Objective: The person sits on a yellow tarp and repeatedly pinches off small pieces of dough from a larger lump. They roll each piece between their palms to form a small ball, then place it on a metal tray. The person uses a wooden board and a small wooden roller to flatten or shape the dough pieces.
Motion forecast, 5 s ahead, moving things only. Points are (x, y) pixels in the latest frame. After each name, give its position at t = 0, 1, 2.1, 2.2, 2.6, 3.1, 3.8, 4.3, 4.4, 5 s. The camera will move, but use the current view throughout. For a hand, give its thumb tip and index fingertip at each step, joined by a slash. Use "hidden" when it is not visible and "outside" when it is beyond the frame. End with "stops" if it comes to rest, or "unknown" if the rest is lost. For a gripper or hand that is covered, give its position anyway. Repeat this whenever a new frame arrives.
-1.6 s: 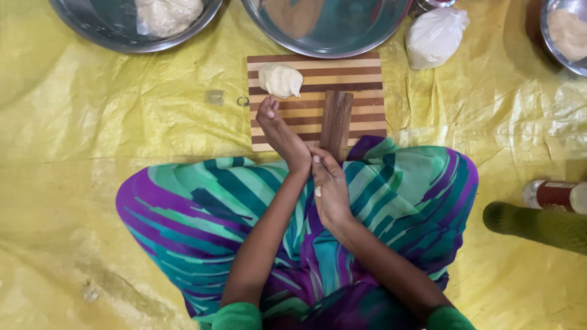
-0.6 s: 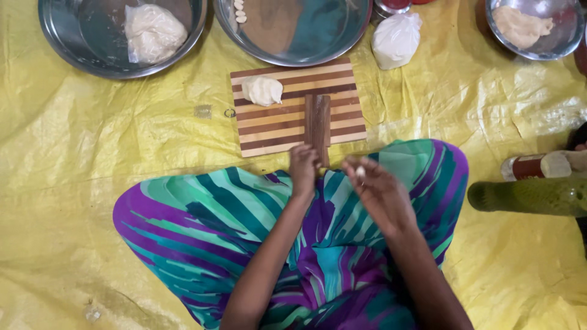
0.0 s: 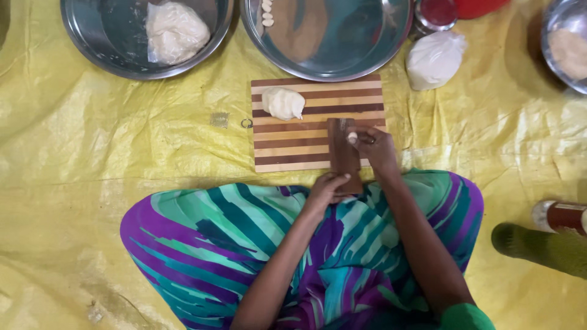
ridged dark wooden paddle: (344, 156) (345, 156) (345, 154) (344, 154) (343, 152) (344, 150) (345, 142) (343, 142) (343, 142) (352, 146)
small dough piece: (352, 138) (345, 143) (345, 125) (344, 124) (343, 121) (350, 107) (305, 61) (274, 31) stops
left hand: (344, 176)/(342, 180) (348, 177)/(350, 178) (349, 176)/(352, 179) (349, 176)/(352, 179) (349, 176)/(352, 177) (349, 177)/(350, 179) (366, 180)/(363, 185) (368, 178)/(363, 185) (367, 180)/(363, 188) (340, 179)/(338, 181)
right hand: (349, 140)/(350, 133) (342, 151)/(346, 139) (346, 123)/(353, 116) (347, 119)/(348, 115) (353, 129)/(345, 117) (356, 107)/(355, 104) (288, 28)/(291, 29) (291, 29)/(287, 30) (293, 29)/(289, 29) (308, 123)/(318, 113)

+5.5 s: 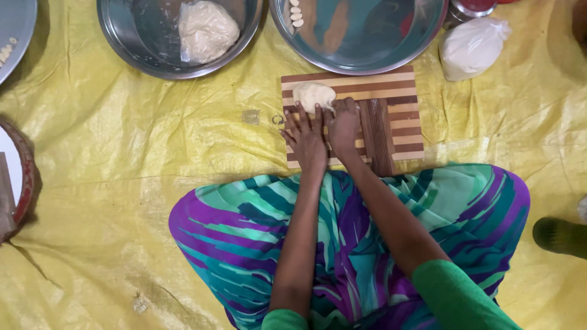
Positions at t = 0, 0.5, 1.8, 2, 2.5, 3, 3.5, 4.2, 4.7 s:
left hand: (315, 130)/(318, 104) (312, 133)/(318, 105) (313, 137)/(326, 108) (312, 138)/(326, 109) (313, 137)/(326, 110) (313, 137)/(326, 109) (314, 137)/(326, 111) (323, 119)/(321, 102) (338, 144)/(353, 116)
right hand: (327, 110)/(333, 104) (335, 114)/(330, 105) (333, 118)/(334, 103) (332, 115)/(333, 104) (329, 116)/(331, 109) (335, 118)/(338, 110) (328, 117)/(330, 111) (332, 149)/(323, 140) (363, 178)/(356, 136)

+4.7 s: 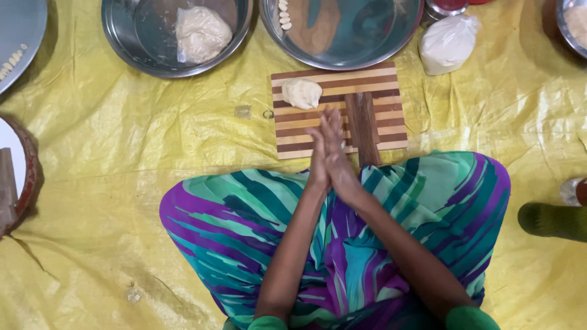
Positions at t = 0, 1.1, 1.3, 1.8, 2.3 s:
left hand: (310, 134)/(325, 111) (295, 148)/(312, 123) (281, 146)/(295, 121) (287, 146)/(295, 115) (291, 146)/(302, 112)
right hand: (329, 159)/(323, 125) (320, 158)/(318, 130) (314, 173)/(315, 139) (318, 169)/(314, 139) (324, 156)/(320, 125)

